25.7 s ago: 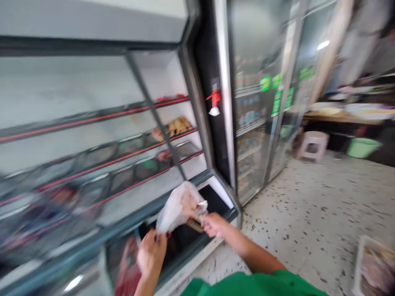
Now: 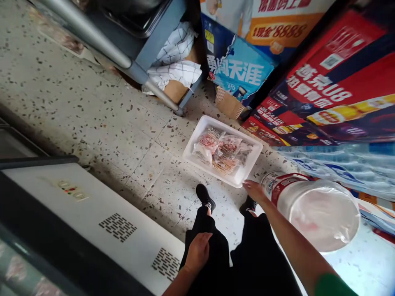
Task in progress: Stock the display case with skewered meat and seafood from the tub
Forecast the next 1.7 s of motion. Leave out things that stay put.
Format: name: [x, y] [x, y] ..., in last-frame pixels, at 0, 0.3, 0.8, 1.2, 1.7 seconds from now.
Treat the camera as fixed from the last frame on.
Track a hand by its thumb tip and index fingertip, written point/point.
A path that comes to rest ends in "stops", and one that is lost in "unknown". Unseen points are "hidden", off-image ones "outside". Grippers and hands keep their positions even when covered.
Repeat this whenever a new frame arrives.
bagged bunch of pale seafood skewers: [228, 154] [228, 155] [204, 156] [127, 257] hidden
left hand: [205, 240]/[213, 233] [191, 237]/[198, 228] [199, 237]/[203, 231] outside unknown
right hand: [236, 179]/[235, 177] [215, 169]/[218, 165] [214, 176]/[219, 182] outside unknown

